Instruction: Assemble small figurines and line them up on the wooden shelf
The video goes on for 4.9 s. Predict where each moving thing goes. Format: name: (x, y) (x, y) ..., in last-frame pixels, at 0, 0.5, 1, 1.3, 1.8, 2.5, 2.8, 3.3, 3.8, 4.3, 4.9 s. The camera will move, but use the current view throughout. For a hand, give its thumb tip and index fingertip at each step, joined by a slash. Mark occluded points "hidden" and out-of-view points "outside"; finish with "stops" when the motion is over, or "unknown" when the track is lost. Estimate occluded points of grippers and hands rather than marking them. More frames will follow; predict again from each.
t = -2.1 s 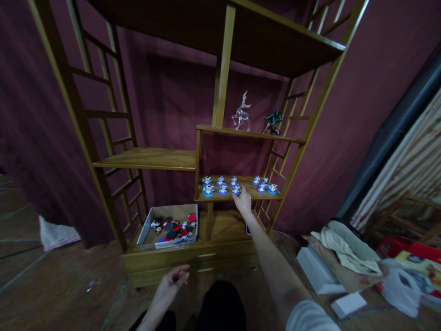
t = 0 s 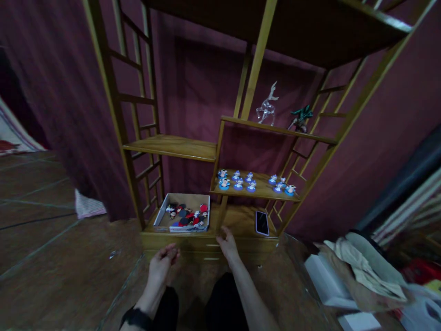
round purple base: hidden hidden (167, 221) (169, 212) (149, 214) (143, 213) (142, 213) (147, 210) (175, 209) (183, 210) (179, 211)
small purple and white figurine: hidden hidden hidden hidden hidden hidden hidden (173, 206) (190, 212) (194, 208) (191, 210)
left hand: (180, 250)/(176, 246) (158, 224)/(153, 220) (143, 215)/(141, 212) (158, 214)/(158, 211) (152, 216)/(150, 212) (147, 216)/(144, 213) (147, 217)/(143, 212) (150, 215)/(147, 210) (175, 211)/(174, 209) (184, 210)/(184, 211) (184, 208)/(183, 213)

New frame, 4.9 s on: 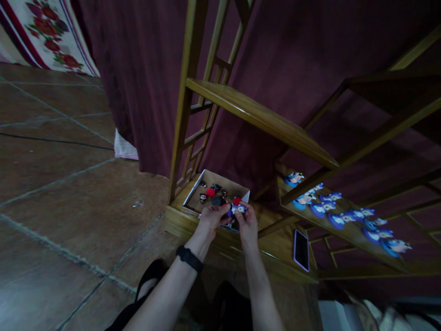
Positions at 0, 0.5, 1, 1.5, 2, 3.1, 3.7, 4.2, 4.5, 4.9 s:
small purple and white figurine: (238, 209) (238, 209) (238, 208) (236, 208) (231, 209) (234, 209) (236, 207) (235, 209) (234, 209) (230, 204)

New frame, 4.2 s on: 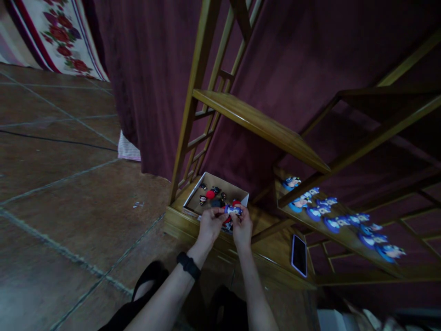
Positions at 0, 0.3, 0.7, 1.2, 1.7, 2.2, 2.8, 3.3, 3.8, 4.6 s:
round purple base: (226, 211) (225, 211) (231, 212) (246, 215) (238, 220) (235, 219) (239, 215) (242, 211) (241, 212) (236, 220)
small purple and white figurine: (234, 211) (232, 211) (229, 206) (245, 224) (239, 214) (237, 213) (238, 217) (240, 219) (239, 220) (239, 213)
left hand: (232, 214)/(229, 214) (230, 213)/(227, 215) (231, 213)/(229, 213) (244, 220)/(242, 215) (239, 219)/(236, 212) (236, 219)/(233, 214) (239, 216)/(235, 211) (241, 214)/(239, 211) (240, 214)/(239, 211) (238, 213)/(236, 211)
right hand: (233, 213)/(235, 206) (233, 214)/(232, 206) (241, 213)/(242, 203) (254, 220)/(253, 213) (244, 219)/(243, 213) (240, 220)/(241, 212) (244, 220)/(244, 211) (246, 216)/(245, 209) (245, 218)/(243, 211) (242, 217)/(242, 212)

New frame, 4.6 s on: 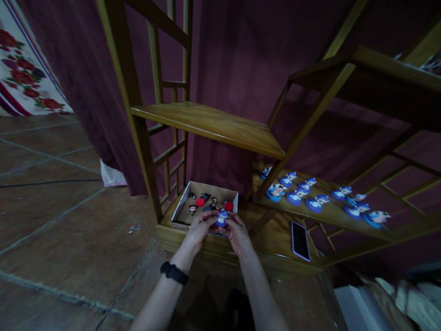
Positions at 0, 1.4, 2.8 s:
round purple base: (221, 223) (225, 232) (222, 315)
small purple and white figurine: (223, 216) (225, 223) (222, 308)
left hand: (220, 217)/(220, 215) (227, 232)/(222, 230) (222, 319)/(216, 300)
right hand: (226, 219)/(227, 214) (226, 234)/(224, 229) outside/(225, 304)

